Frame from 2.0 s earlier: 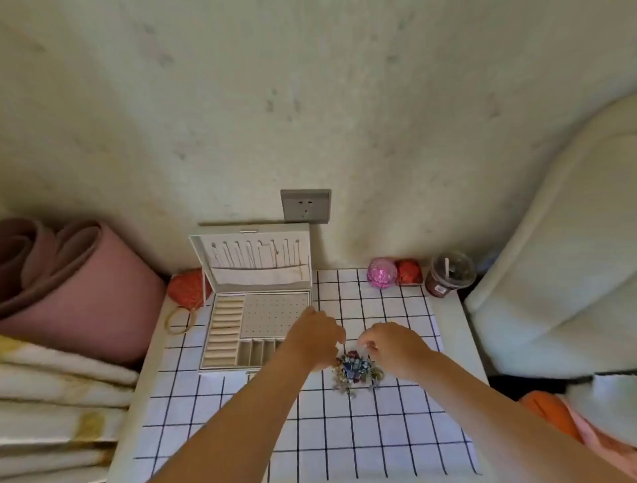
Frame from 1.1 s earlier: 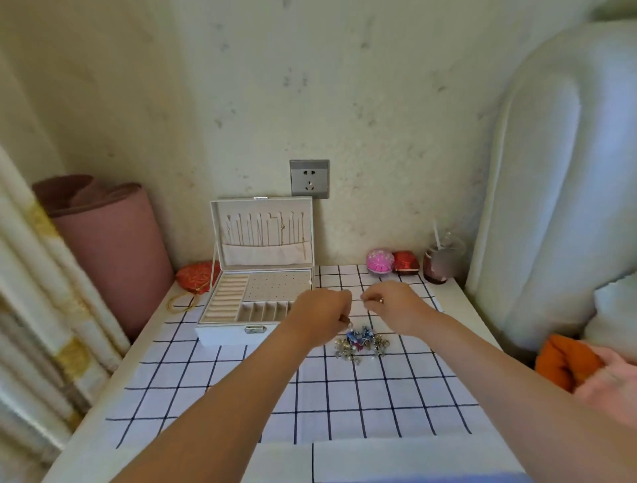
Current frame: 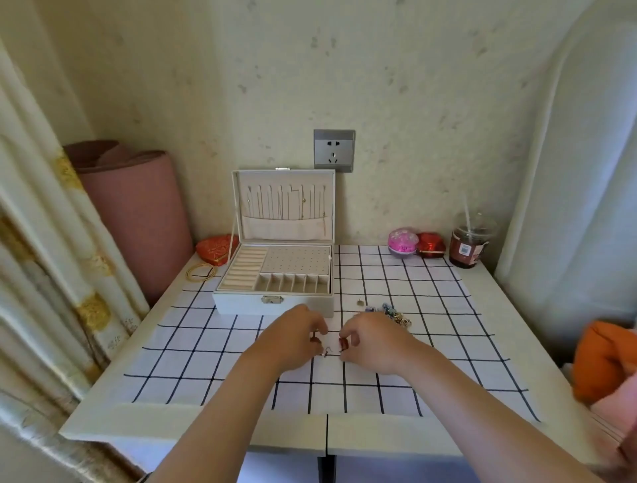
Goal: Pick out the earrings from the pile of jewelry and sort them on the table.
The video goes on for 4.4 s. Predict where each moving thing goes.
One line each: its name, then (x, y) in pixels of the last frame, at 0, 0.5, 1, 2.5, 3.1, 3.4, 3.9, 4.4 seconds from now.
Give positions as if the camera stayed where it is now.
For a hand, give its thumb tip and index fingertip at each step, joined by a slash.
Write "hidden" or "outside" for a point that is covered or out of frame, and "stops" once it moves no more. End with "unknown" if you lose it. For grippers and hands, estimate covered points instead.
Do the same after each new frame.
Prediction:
amber drop earring: (316, 342) (269, 340) (239, 338) stops
amber drop earring: (344, 343) (292, 336) (264, 335) (252, 338) stops
blue flower earring: (374, 316) (374, 316) (374, 316) (374, 316) (376, 296) (375, 296) (369, 307) (303, 332)
blue flower earring: (388, 311) (388, 311) (388, 311) (388, 311) (389, 297) (396, 292) (382, 306) (330, 353)
left hand: (324, 344)/(327, 329) (266, 344)/(276, 324) (241, 342)/(248, 328) (368, 304)/(377, 291) (378, 272)/(375, 279) (371, 287)/(384, 282) (373, 294)/(376, 295) (300, 345)/(311, 327)
right hand: (341, 353)/(347, 351) (281, 346)/(278, 338) (257, 340)/(260, 339) (400, 306)/(383, 291) (399, 296)/(390, 285) (403, 292)/(388, 283) (375, 294)/(369, 282) (327, 346)/(314, 316)

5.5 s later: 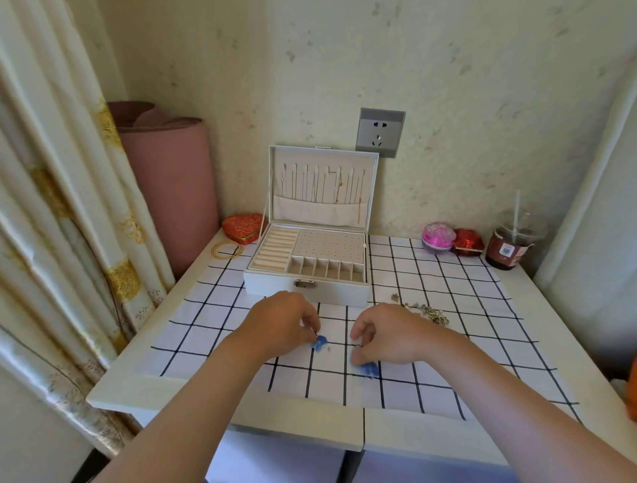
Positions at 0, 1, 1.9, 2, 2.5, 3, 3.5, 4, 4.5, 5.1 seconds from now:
blue flower earring: (318, 343) (313, 337) (309, 332) stops
blue flower earring: (368, 368) (344, 335) (323, 326) stops
dark red earring: (406, 309) (406, 309) (406, 309) (403, 308) (403, 307) hidden hidden hidden (372, 347) (368, 353)
dark red earring: (424, 323) (424, 323) (424, 323) (424, 323) (427, 317) (455, 297) (435, 302) (392, 349) (380, 353) (376, 358)
left hand: (320, 332)/(320, 327) (317, 335)/(323, 322) (400, 308)/(412, 297) (392, 309)/(406, 299) (390, 303)/(406, 290) (413, 304)/(412, 306) (415, 297)/(414, 301) (382, 339)/(387, 340) (372, 343)/(379, 337) (384, 332)/(387, 325)
right hand: (350, 359)/(351, 345) (351, 322)/(347, 322) (425, 313)/(415, 304) (430, 314)/(420, 311) (427, 321)/(424, 317) (436, 311)/(431, 297) (434, 304)/(427, 300) (394, 354)/(393, 348) (396, 358)/(389, 354) (412, 310)/(411, 302)

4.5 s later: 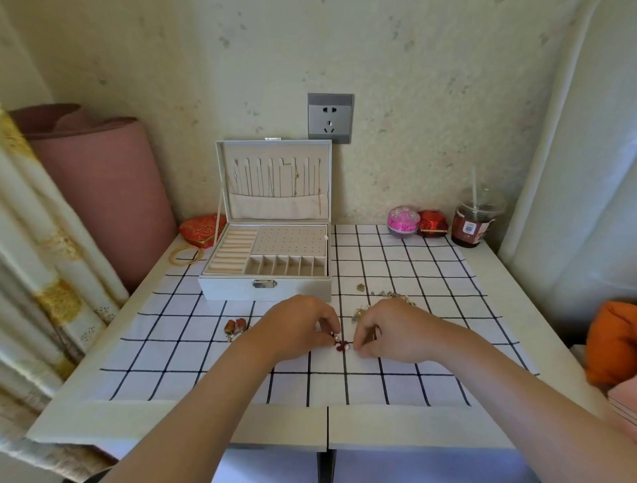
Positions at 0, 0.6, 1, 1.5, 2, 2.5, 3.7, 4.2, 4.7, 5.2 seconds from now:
gold earring: hidden hidden hidden hidden hidden (376, 271) (379, 260) stops
gold earring: hidden hidden hidden hidden (381, 293) (384, 276) (387, 258) stops
left hand: (335, 338)/(342, 331) (345, 326)/(350, 318) (367, 308)/(365, 303) (349, 309)/(356, 300) (375, 314)/(376, 313) (373, 267)/(375, 263) (375, 256)/(380, 255) (373, 255)/(380, 245) (363, 297)/(381, 293) (402, 310)/(413, 311)
right hand: (359, 350)/(353, 347) (374, 299)/(372, 292) (392, 312)/(390, 313) (376, 301)/(363, 304) (391, 292)/(387, 288) (389, 269)/(385, 278) (389, 258)/(385, 255) (401, 261)/(392, 251) (418, 303)/(403, 294) (417, 307)/(407, 302)

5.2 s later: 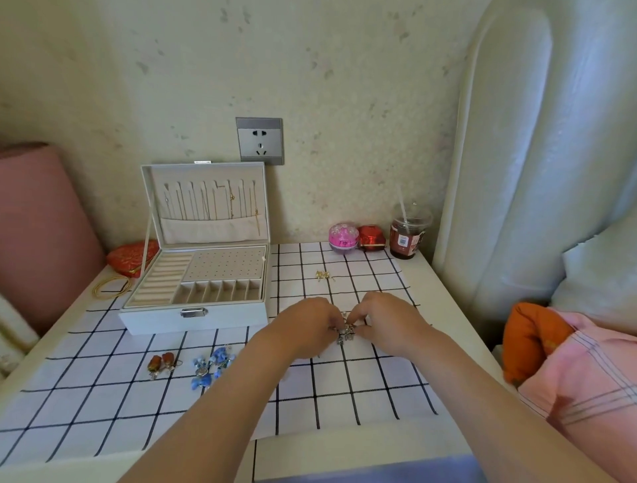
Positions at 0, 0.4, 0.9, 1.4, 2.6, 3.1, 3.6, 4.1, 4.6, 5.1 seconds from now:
silver flower earring: hidden (334, 308) (338, 296) hidden hidden (305, 301) stops
silver flower earring: hidden hidden hidden hidden hidden (329, 325) (325, 311) (324, 325) (327, 326) (314, 314)
small gold stud earring: hidden hidden hidden hidden hidden hidden hidden (318, 279) (313, 295) (301, 286)
left hand: (336, 328)/(348, 327) (334, 312)/(341, 303) (337, 300)/(337, 297) (321, 295)/(320, 297) (311, 292)/(313, 292) (305, 286)/(317, 281) (328, 316)/(328, 299) (326, 290)/(327, 291) (313, 292)/(312, 297) (295, 289)/(296, 280)
right hand: (352, 323)/(344, 319) (352, 308)/(349, 312) (342, 297)/(338, 303) (342, 330)/(333, 321) (333, 328)/(331, 324) (329, 317)/(330, 316) (325, 306)/(327, 309) (318, 278)/(320, 285) (330, 332)/(326, 329) (326, 331)/(316, 325)

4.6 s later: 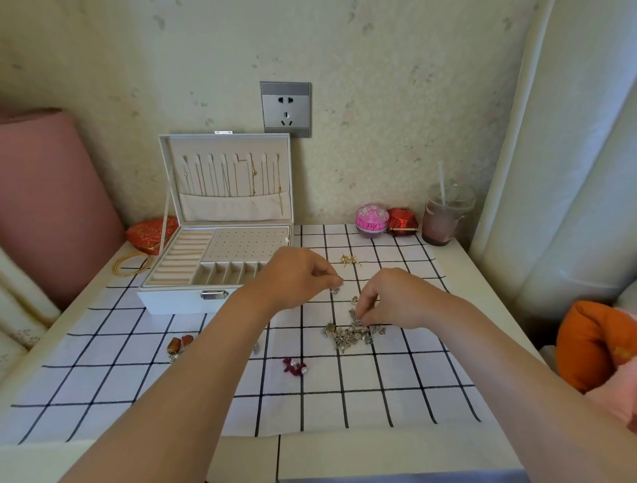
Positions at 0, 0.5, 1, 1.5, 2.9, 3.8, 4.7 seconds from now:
silver flower earring: (355, 316) (343, 302) (331, 289) stops
small gold stud earring: (341, 282) (328, 272) (315, 262) (323, 260) (368, 272) (360, 280) (357, 282)
left hand: (341, 278)/(340, 284) (321, 274)/(323, 265) (313, 261)/(317, 259) (323, 259)/(323, 256) (364, 270)/(366, 272) (356, 284)/(359, 282) (349, 293)/(352, 289)
right hand: (358, 322)/(353, 319) (353, 320)/(343, 314) (340, 293)/(328, 290) (337, 258)/(325, 242) (378, 287)/(372, 281) (382, 277)/(386, 276) (362, 282)/(356, 283)

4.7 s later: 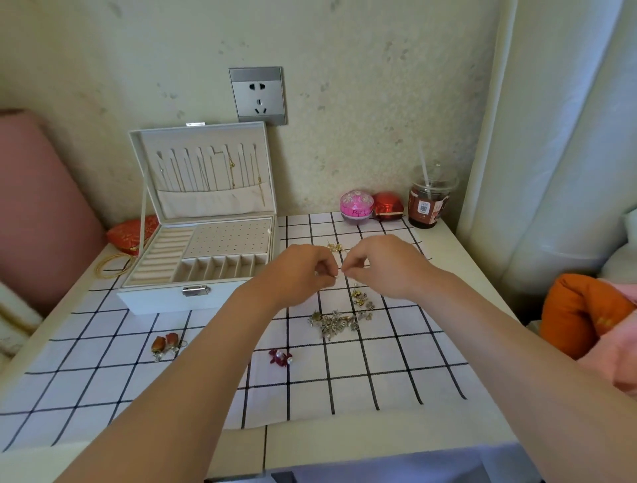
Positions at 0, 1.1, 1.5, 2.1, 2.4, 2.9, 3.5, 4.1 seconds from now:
small gold stud earring: (340, 269) (355, 266) stops
small metal earring: hidden hidden hidden hidden hidden hidden (346, 303) (352, 266)
left hand: (333, 280)/(336, 276) (290, 325)/(299, 325) (294, 363)/(299, 355) (286, 333)/(288, 312) (308, 307)/(313, 288) (328, 284)/(329, 277) (331, 316)/(333, 307) (349, 271)/(341, 265)
right hand: (345, 268)/(340, 270) (336, 335)/(335, 339) (351, 380)/(337, 378) (313, 308)/(306, 306) (317, 291)/(315, 294) (341, 292)/(338, 292) (349, 298)/(345, 302) (357, 265)/(355, 266)

